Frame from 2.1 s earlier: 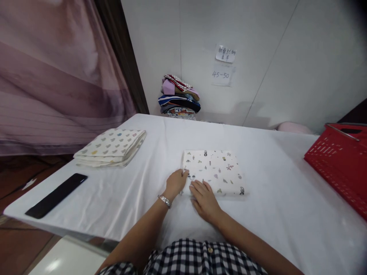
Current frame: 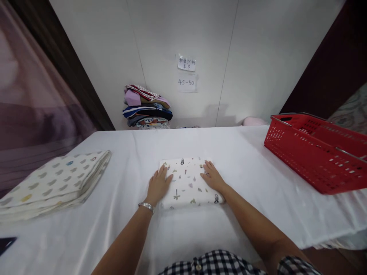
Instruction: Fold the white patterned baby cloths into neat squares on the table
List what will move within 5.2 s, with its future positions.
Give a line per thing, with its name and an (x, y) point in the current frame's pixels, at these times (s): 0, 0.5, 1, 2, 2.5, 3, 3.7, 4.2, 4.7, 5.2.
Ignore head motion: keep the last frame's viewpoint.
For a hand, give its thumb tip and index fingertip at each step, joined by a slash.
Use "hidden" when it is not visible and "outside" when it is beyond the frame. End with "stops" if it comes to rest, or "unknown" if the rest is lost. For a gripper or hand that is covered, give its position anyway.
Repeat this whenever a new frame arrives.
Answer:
white folded cloth with small cartoon prints: (189, 182) (188, 182) (198, 180) (204, 184) (203, 185) (202, 182) (201, 185) (202, 183) (203, 180) (188, 173)
left hand: (171, 175)/(168, 167) (161, 173)/(159, 168) (176, 194)/(166, 184) (180, 200)/(178, 203) (185, 205)/(180, 207) (182, 204)/(179, 209) (181, 204)/(179, 206) (178, 205)/(178, 205) (185, 198)/(178, 190) (169, 189)/(163, 184)
right hand: (202, 175)/(202, 166) (214, 196)/(216, 183) (224, 162)/(226, 154) (204, 226)/(195, 207) (189, 178)/(187, 180) (183, 176)/(183, 178) unknown

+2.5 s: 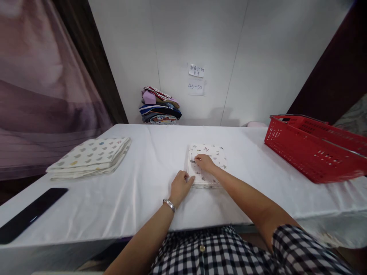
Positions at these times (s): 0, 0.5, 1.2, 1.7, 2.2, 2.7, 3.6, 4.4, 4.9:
white folded cloth with small cartoon prints: (208, 164) (207, 164) (206, 164) (207, 164) (208, 163) (195, 157) stops
left hand: (193, 177)/(189, 179) (190, 177)/(188, 180) (189, 178)/(187, 179) (187, 178)/(187, 179) (192, 174)/(187, 169) (179, 167)/(174, 163) (185, 172)/(185, 171) (184, 175)/(185, 172) (179, 176)/(181, 174)

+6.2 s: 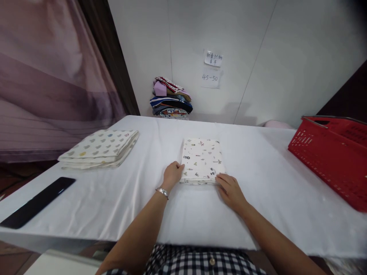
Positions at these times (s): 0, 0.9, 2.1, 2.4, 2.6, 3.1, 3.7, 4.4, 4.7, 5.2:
white folded cloth with small cartoon prints: (202, 160) (202, 160) (201, 160) (201, 160) (201, 160) (200, 161) (202, 161) (207, 163) (214, 162) (218, 165)
left hand: (183, 165)/(180, 171) (183, 173)/(178, 180) (193, 172)/(190, 162) (193, 172)/(190, 162) (193, 172)/(190, 162) (193, 172)/(189, 162) (193, 172)/(189, 163) (190, 168)/(185, 158) (188, 166)/(185, 158) (202, 179)/(196, 165)
right hand: (221, 187)/(215, 179) (218, 187)/(211, 177) (191, 156)/(189, 149) (181, 150)/(182, 144) (181, 150)/(182, 144) (180, 146)/(183, 140) (202, 140)/(204, 140) (215, 144)/(219, 145) (236, 152)/(240, 157) (243, 166)/(245, 170)

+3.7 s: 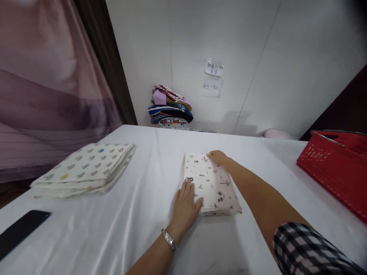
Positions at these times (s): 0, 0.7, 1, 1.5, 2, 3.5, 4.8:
white folded cloth with small cartoon prints: (208, 181) (213, 183) (222, 182) (227, 187) (228, 192) (231, 192) (228, 190)
left hand: (200, 198)/(194, 185) (195, 192)/(190, 179) (194, 190)/(189, 179) (212, 209)/(203, 189) (202, 207)/(193, 204) (199, 184)/(196, 193) (200, 168)/(197, 173)
right hand: (207, 155)/(209, 155) (221, 160)/(224, 160) (245, 169)/(249, 174) (256, 188)/(256, 191) (256, 200)/(255, 189) (227, 215)/(221, 205) (227, 214)/(221, 204)

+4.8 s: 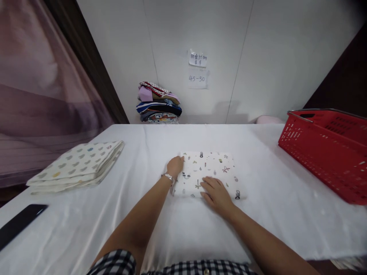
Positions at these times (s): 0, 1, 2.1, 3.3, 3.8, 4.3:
left hand: (183, 157)/(181, 162) (174, 168)/(173, 176) (179, 188)/(175, 194) (193, 173)/(188, 164) stops
right hand: (204, 192)/(199, 185) (204, 193)/(200, 185) (204, 194)/(200, 186) (202, 196)/(197, 187) (180, 162)/(177, 158) (177, 160)/(178, 156)

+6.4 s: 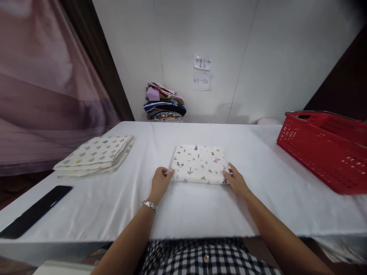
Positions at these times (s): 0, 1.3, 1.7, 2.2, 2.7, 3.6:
left hand: (173, 170)/(167, 171) (176, 160)/(173, 166) (179, 154)/(175, 160) (179, 151)/(175, 156) (182, 148)/(178, 145) (184, 150)/(181, 146)
right hand: (224, 171)/(228, 164) (224, 176)/(226, 167) (223, 176)/(226, 167) (223, 176)/(225, 168) (223, 176)/(224, 168) (212, 179)/(212, 168)

